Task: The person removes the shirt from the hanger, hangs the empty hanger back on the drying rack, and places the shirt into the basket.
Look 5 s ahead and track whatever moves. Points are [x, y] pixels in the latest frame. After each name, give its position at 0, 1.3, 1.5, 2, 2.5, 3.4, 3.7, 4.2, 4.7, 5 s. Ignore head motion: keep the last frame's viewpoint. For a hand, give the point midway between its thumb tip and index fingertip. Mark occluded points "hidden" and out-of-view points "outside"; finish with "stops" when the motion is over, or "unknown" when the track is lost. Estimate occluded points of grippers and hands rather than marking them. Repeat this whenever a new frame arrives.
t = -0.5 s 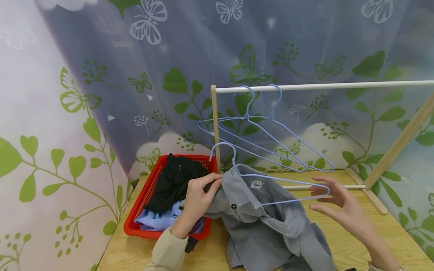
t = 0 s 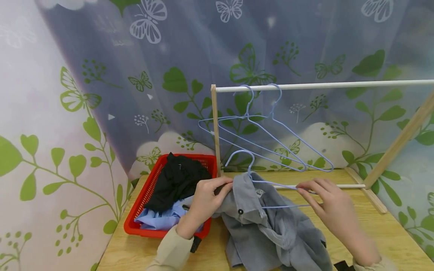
light blue wire hanger: [254, 191] [261, 199] [266, 199] [302, 196] [342, 197] [367, 181] [364, 150] [343, 131] [330, 138] [330, 138]
left hand: [234, 181] [238, 186] [237, 186] [229, 187] [222, 185] stops
right hand: [294, 187] [284, 190] [291, 188] [325, 185] [368, 195] [396, 182] [390, 150] [366, 128] [351, 133] [350, 135]

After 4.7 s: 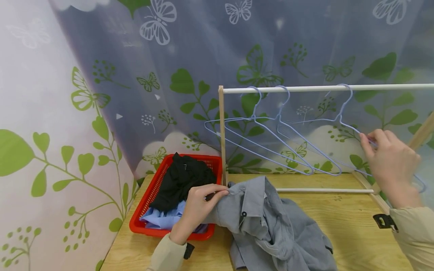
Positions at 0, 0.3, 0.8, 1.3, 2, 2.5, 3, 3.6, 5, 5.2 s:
gray button-up shirt: [271, 227] [272, 227] [272, 227] [275, 230] [271, 231] [271, 231] [267, 229] [263, 232] [226, 190] [201, 181]
left hand: [228, 189] [228, 189] [232, 189] [242, 193] [253, 229] [259, 218] [255, 224] [253, 230] [217, 182] [194, 172]
right hand: [360, 136] [359, 138] [355, 148] [315, 190] [278, 237] [291, 248] [274, 224] [265, 218] [242, 178] [221, 169]

